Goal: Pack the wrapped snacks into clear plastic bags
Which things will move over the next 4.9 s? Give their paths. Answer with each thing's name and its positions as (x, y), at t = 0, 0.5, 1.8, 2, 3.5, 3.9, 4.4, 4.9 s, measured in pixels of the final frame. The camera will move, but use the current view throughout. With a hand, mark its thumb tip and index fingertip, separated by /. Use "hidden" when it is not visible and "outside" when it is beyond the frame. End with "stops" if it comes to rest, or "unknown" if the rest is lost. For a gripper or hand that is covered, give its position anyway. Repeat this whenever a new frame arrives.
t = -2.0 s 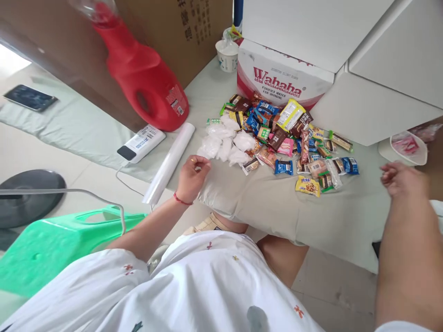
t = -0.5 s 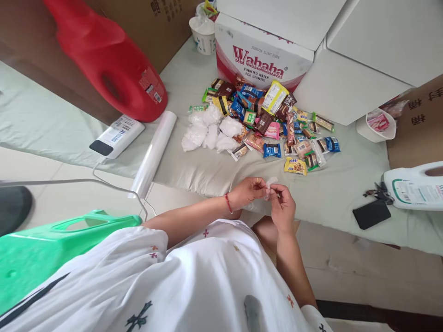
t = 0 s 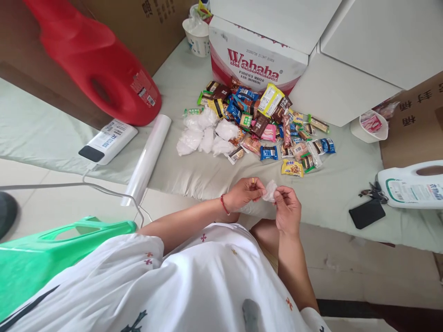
clear plastic bag: (270, 191) (268, 185) (268, 190) (273, 197) (268, 181) (269, 187) (264, 193) (258, 190)
left hand: (270, 193)/(262, 193) (259, 179)/(252, 182) (269, 186)/(268, 179) (260, 188)/(260, 185) (263, 190)/(262, 193) (262, 188)/(262, 190) (271, 186)/(267, 188) (265, 177)/(260, 181)
right hand: (276, 192)/(277, 191) (291, 192)/(287, 184) (269, 194)/(270, 194) (297, 185)/(296, 190) (275, 185)/(266, 186) (269, 187)/(269, 189) (269, 189)/(266, 191) (277, 189)/(275, 192)

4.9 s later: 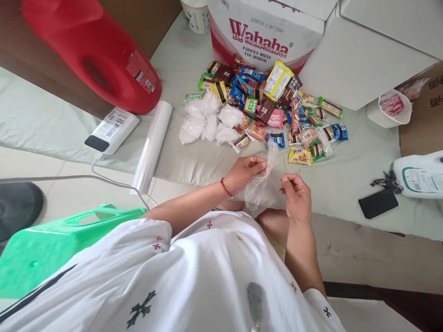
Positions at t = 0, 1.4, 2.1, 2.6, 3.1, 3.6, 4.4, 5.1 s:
clear plastic bag: (264, 179) (272, 181) (271, 183) (269, 183) (276, 175) (268, 173) (270, 182) (270, 179)
left hand: (272, 165)/(266, 170) (271, 170)/(264, 173) (266, 178)/(255, 183) (267, 181)/(251, 192) (251, 155)/(248, 166) (254, 161)/(251, 170) (244, 145)/(244, 157) (236, 148)/(237, 160)
right hand: (283, 178)/(281, 181) (286, 171)/(282, 175) (298, 177)/(296, 174) (291, 168)/(288, 173) (309, 171)/(306, 176) (278, 178)/(282, 160) (310, 200)/(302, 198) (308, 160)/(306, 166)

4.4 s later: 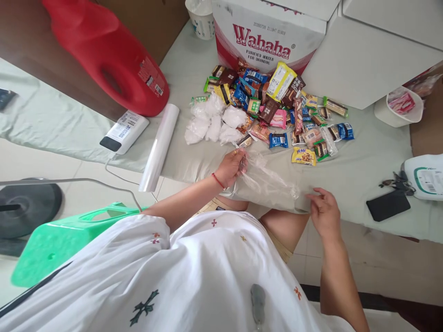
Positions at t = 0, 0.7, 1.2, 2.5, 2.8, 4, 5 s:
clear plastic bag: (273, 182) (273, 179) (272, 180) (267, 180) (264, 181) (268, 184) (266, 180)
long red snack bar: (298, 116) (298, 116) (298, 116) hidden (269, 101) (264, 175) (264, 175)
brown cocoa snack packet: (269, 111) (269, 111) (269, 111) (269, 111) (267, 111) (265, 168) (265, 168)
white snack packet: (329, 141) (329, 141) (329, 141) (329, 141) (329, 141) (330, 135) (266, 162)
left hand: (247, 144)/(247, 156) (240, 148)/(240, 159) (241, 155)/(235, 151) (241, 194)/(253, 163) (240, 194)/(253, 164) (241, 194)/(252, 159) (248, 161)/(258, 140)
right hand: (314, 201)/(306, 198) (312, 160)/(310, 166) (236, 201)/(234, 188) unknown

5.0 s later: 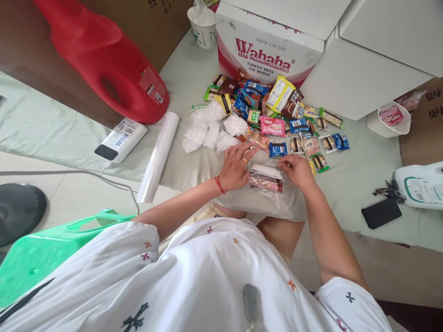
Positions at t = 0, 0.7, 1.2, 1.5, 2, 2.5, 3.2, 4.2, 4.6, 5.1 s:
long red snack bar: (265, 184) (261, 191) (267, 194) (265, 193) (267, 192) (269, 193) (265, 192) (256, 194) (251, 194) hidden
brown cocoa snack packet: (265, 178) (262, 186) (267, 188) (268, 188) (269, 187) hidden hidden hidden hidden hidden
white snack packet: (267, 172) (265, 180) (268, 180) (268, 181) (269, 179) (272, 182) (271, 182) (259, 184) (255, 185) hidden
left hand: (248, 170)/(258, 150) (244, 183)/(244, 187) (249, 209)/(255, 193) (250, 192)/(253, 192) (248, 184)/(257, 181) (255, 185)/(260, 188) (251, 180)/(266, 178) (250, 180)/(257, 167) (244, 182)/(242, 182) (263, 190)/(263, 178)
right hand: (280, 165)/(277, 164) (284, 194)/(273, 186) (284, 199)/(277, 190) (273, 219)/(273, 193) (292, 184)/(289, 183) (290, 174)/(291, 178) (295, 187)/(290, 180) (270, 191)/(267, 179) (264, 194)/(257, 180) (256, 191)/(258, 173)

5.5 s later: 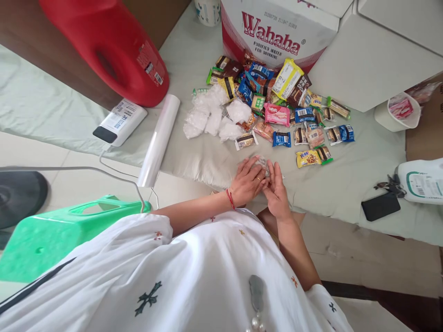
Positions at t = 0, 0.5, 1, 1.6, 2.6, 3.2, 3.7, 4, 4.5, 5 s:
clear plastic bag: (265, 171) (261, 170) (269, 166) (261, 177) (401, 112) stops
long red snack bar: hidden hidden (265, 167) (269, 177) hidden hidden hidden hidden hidden hidden
clear plastic bag: (195, 124) (195, 124) (195, 124) (195, 124) (195, 124) (195, 124) (208, 115) (212, 116) (267, 173) (252, 159)
folded clear plastic bag: hidden hidden hidden hidden hidden hidden hidden (228, 114) (272, 178) (264, 175)
left hand: (264, 181)/(268, 169) (259, 179)/(266, 160) (248, 154)/(257, 144) (271, 165)/(261, 157) (220, 169)/(221, 165) (159, 138)/(161, 137) (212, 110)/(210, 112) (206, 113)/(201, 120) (261, 192)/(261, 184) (249, 160)/(241, 161)
right hand: (265, 184)/(277, 161) (260, 181)/(261, 157) (261, 176)/(264, 162) (266, 189)/(262, 180) (376, 129)/(370, 138) (331, 209)/(332, 210) (316, 201)/(315, 200) (309, 200)/(307, 198) (271, 179)/(268, 182) (281, 189)/(279, 193)

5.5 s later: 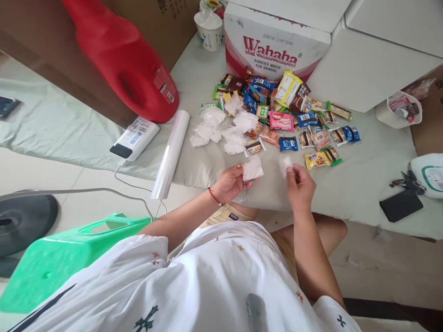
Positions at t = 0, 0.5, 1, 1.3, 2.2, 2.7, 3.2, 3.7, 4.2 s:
clear plastic bag: (253, 169) (247, 174) (279, 182) (271, 186) (281, 189) (291, 181) (284, 176) (284, 173) (269, 173)
folded clear plastic bag: (286, 165) (246, 122) stops
left hand: (250, 169)/(248, 168) (243, 172)/(240, 176) (268, 177)/(260, 179) (269, 180)/(260, 183) (264, 177)/(256, 178) (283, 192)/(278, 189) (259, 157)/(253, 163) (268, 162)/(262, 168) (238, 143)/(237, 151)
right hand: (289, 169)/(288, 167) (270, 135)/(268, 135) (288, 191)/(288, 190) (278, 195)/(278, 187) (299, 176)/(296, 181) (315, 174)/(309, 184) (309, 180)/(305, 187) (292, 182)/(285, 191) (304, 196)/(306, 201)

